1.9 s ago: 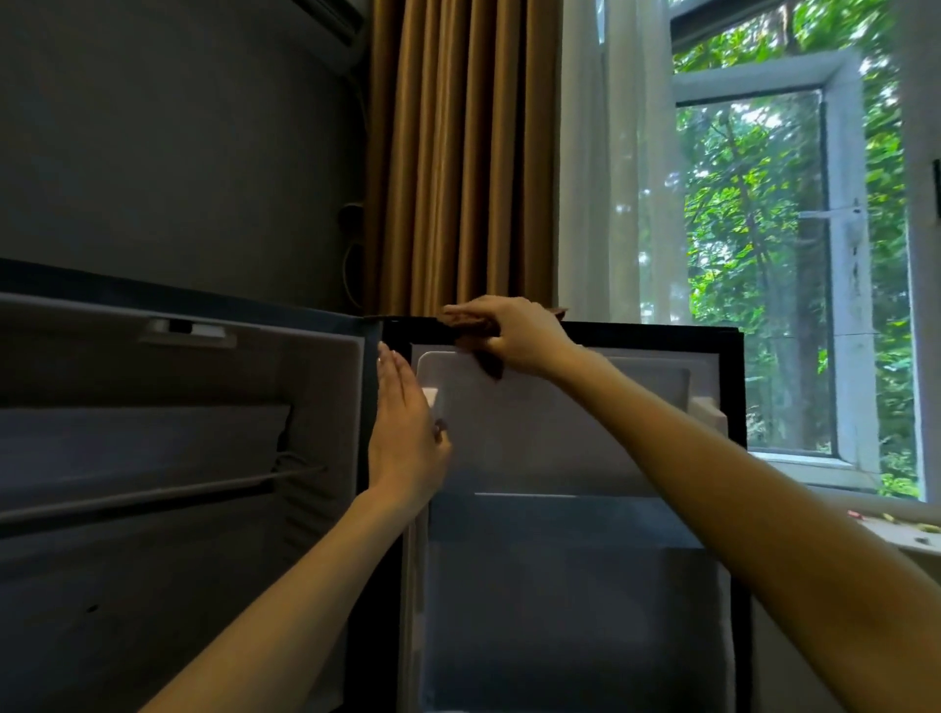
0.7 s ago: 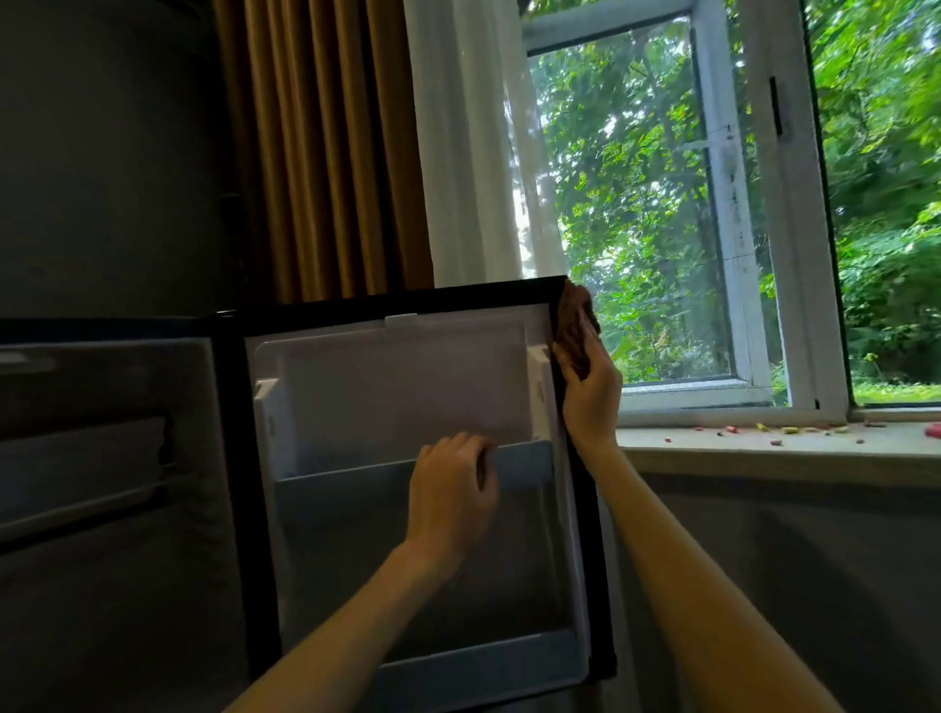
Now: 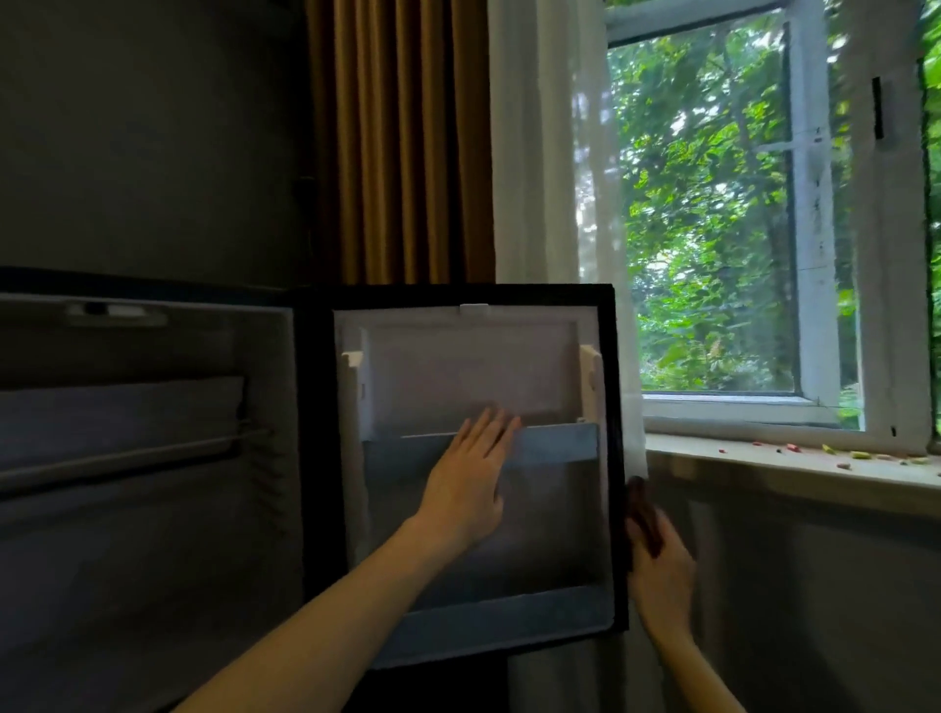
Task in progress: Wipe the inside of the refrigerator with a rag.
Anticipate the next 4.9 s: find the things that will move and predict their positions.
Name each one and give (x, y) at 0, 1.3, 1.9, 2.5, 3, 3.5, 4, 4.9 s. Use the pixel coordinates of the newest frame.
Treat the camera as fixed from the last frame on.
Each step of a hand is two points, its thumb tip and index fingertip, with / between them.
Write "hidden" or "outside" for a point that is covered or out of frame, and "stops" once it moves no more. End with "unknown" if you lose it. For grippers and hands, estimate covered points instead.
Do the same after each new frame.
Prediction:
brown rag: (641, 515) (616, 464) (583, 627) outside outside (480, 652) (14, 563) (93, 283)
left hand: (500, 468)/(515, 401) (518, 552)/(524, 499) (482, 630)/(490, 559) outside/(393, 658) outside/(323, 650) (428, 626)/(459, 572) outside outside
right hand: (629, 528)/(633, 502) (603, 471)/(606, 458) (590, 605)/(583, 607) (398, 680)/(382, 669) (367, 702)/(345, 697) (480, 654)/(466, 640) (22, 554)/outside (60, 322)/(70, 280)

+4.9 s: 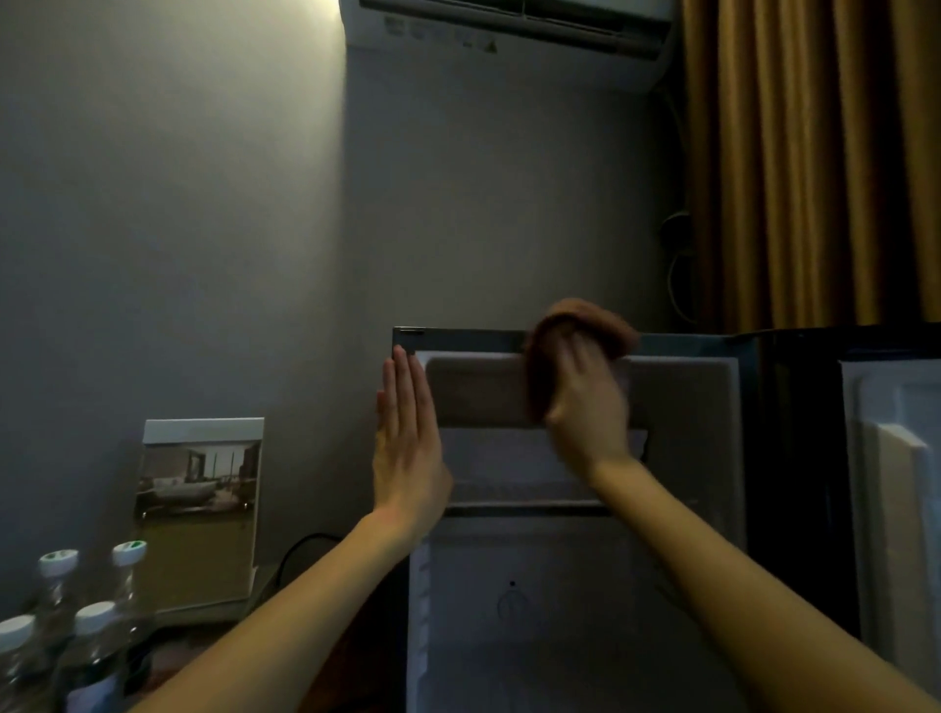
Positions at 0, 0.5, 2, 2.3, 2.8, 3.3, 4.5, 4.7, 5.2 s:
brown rag: (576, 341) (678, 357) (726, 624) outside outside outside outside outside hidden
mini fridge door: (875, 544) (875, 544) (875, 544) (875, 544) (875, 544) (875, 544) (875, 544) (875, 544) outside
left hand: (420, 449)/(402, 361) (500, 465)/(512, 368) outside outside outside outside outside outside unknown
right hand: (555, 377)/(558, 340) (664, 379)/(667, 337) (725, 648)/(743, 624) outside outside outside outside outside unknown

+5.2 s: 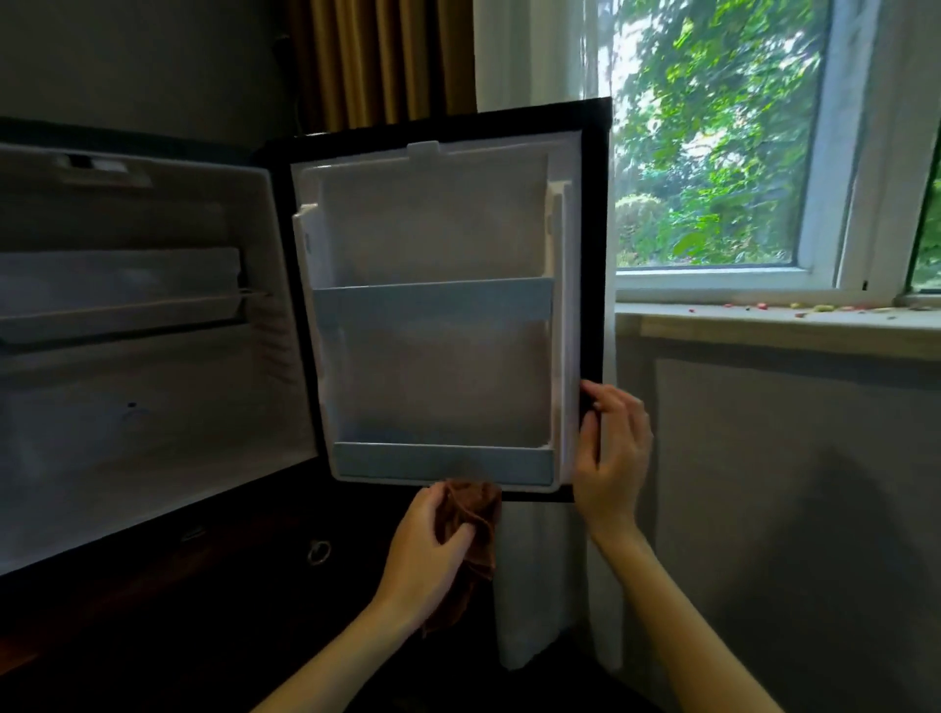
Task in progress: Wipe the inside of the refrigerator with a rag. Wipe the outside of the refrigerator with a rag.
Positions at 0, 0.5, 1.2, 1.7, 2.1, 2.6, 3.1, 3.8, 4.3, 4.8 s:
brown rag: (469, 532) (493, 590) outside outside outside outside outside outside (213, 154) (239, 159)
mini fridge door: (441, 309) (413, 321) (133, 367) (110, 321) stops
left hand: (473, 519)/(470, 482) (503, 572)/(504, 536) outside outside outside outside outside outside outside (20, 143)/(19, 105)
right hand: (585, 412)/(588, 382) (571, 455)/(568, 427) outside outside outside outside outside outside (216, 147)/(212, 135) (246, 159)/(230, 134)

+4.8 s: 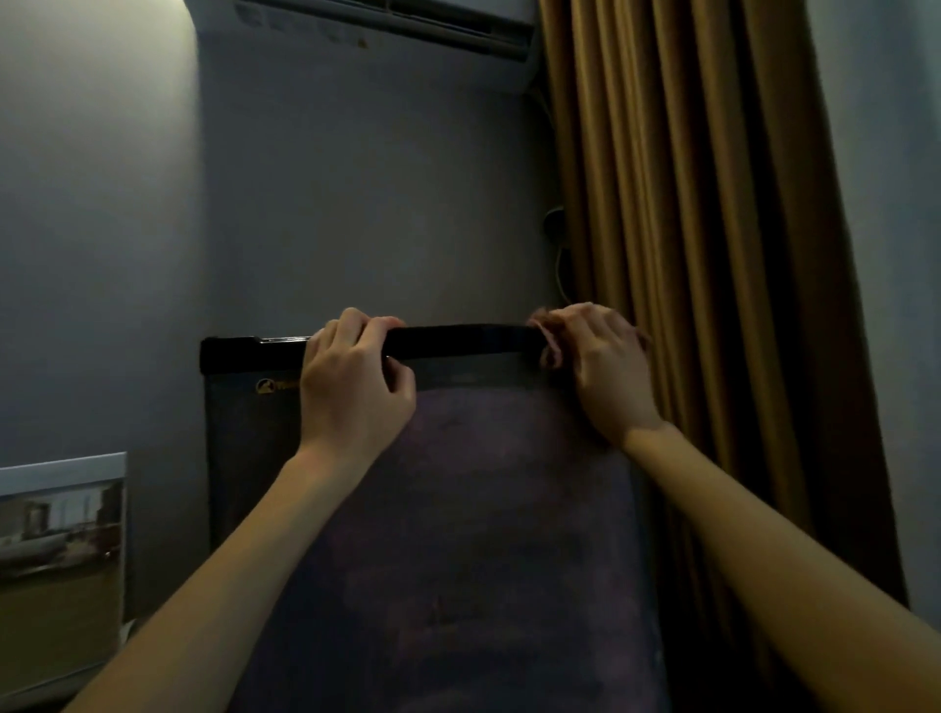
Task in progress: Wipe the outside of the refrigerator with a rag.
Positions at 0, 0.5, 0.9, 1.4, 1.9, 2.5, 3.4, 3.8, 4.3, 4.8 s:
brown rag: (562, 341) (586, 308) (596, 339) (476, 349) (282, 476) (275, 567) outside (298, 706) outside outside
left hand: (390, 362)/(394, 326) (392, 361)/(393, 322) (396, 365)/(393, 321) (195, 418)/(197, 328) (168, 539)/(157, 457) (176, 611)/(192, 546) outside outside outside outside
right hand: (569, 341)/(554, 317) (607, 299)/(602, 286) (604, 362)/(609, 318) (470, 375)/(474, 327) (259, 531)/(206, 492) (256, 641)/(195, 611) outside outside/(265, 699) outside outside

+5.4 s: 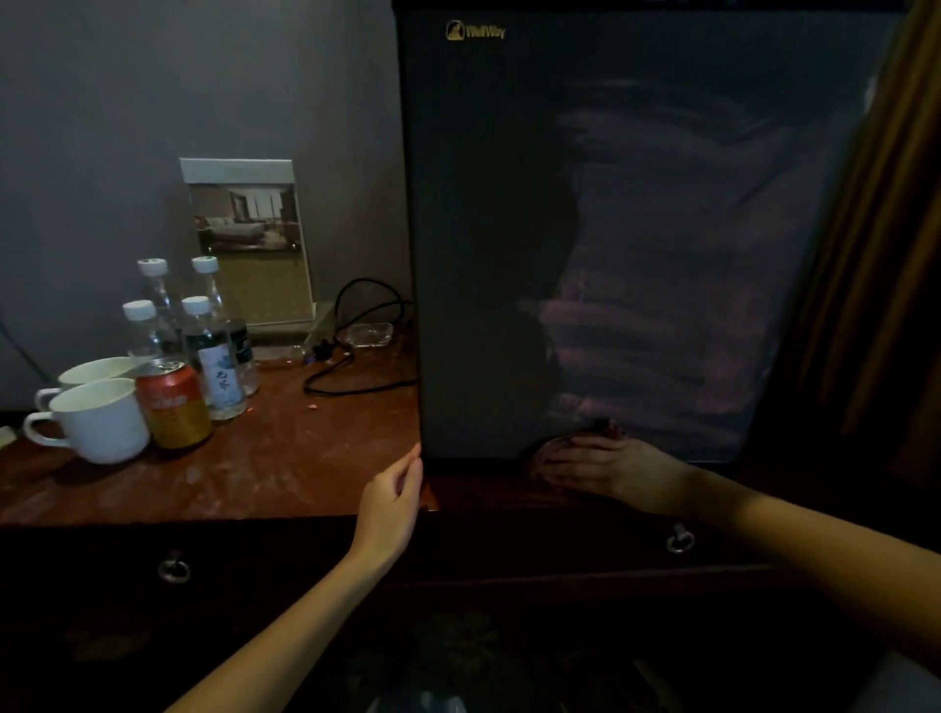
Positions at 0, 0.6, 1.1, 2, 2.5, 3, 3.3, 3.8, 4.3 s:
brown rag: (576, 448) (515, 374) (537, 23) (417, 2) (835, 22) (770, 40) (854, 83) (580, 134) (745, 166)
left hand: (418, 458)/(422, 438) (455, 393)/(425, 329) (440, 263)/(409, 181) (463, 121)/(409, 43) (506, 140)/(505, 58) (531, 145)/(543, 72) (530, 147)/(544, 73) (520, 149)/(515, 72) (495, 156)/(508, 75)
right hand: (576, 473)/(544, 463) (543, 395)/(495, 368) (537, 67)/outside (409, 58)/(376, 7) (789, 80)/(820, 9) (750, 81)/(778, 12) (805, 136)/(861, 63) (552, 174)/(554, 107) (711, 208)/(719, 132)

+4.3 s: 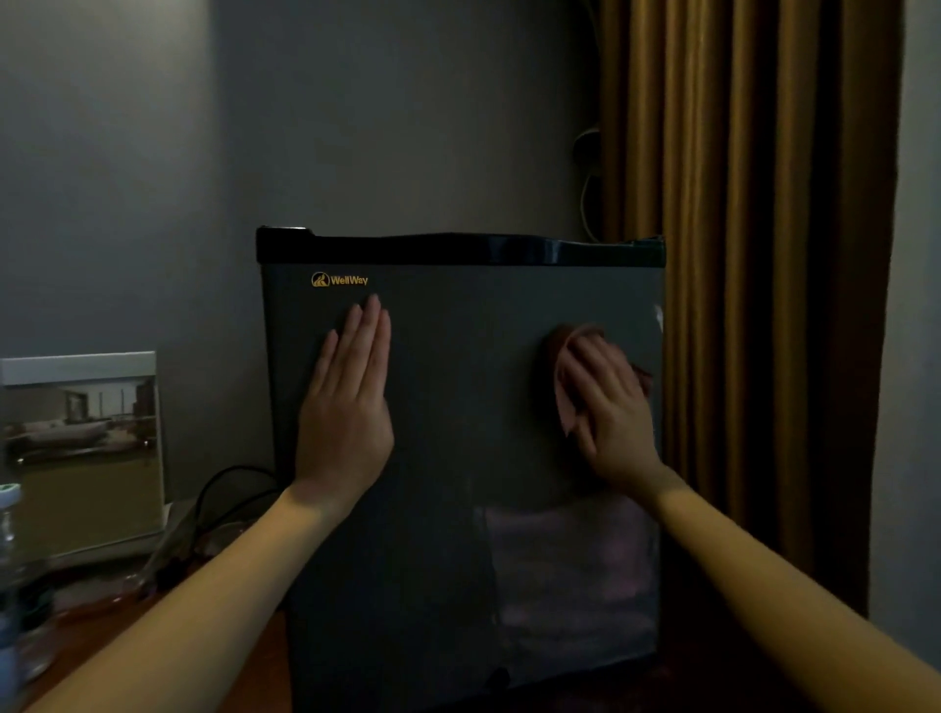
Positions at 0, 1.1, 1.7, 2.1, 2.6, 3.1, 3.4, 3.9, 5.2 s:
brown rag: (588, 370) (478, 323) (593, 342) (474, 472) (633, 350) (672, 501) (595, 464) (606, 586) (620, 637)
left hand: (366, 376)/(373, 311) (370, 384)/(377, 316) (371, 387)/(378, 320) (371, 391)/(383, 323) (404, 429)/(423, 368) (410, 443)/(428, 382) (414, 460)/(431, 399) (419, 472)/(433, 411) (419, 490)/(431, 430)
right hand: (571, 403)/(561, 345) (455, 351)/(467, 297) (560, 359)/(585, 313) (457, 497)/(447, 447) (602, 369)/(630, 329) (649, 527)/(673, 483) (555, 494)/(578, 436) (577, 605)/(593, 568) (591, 627)/(613, 633)

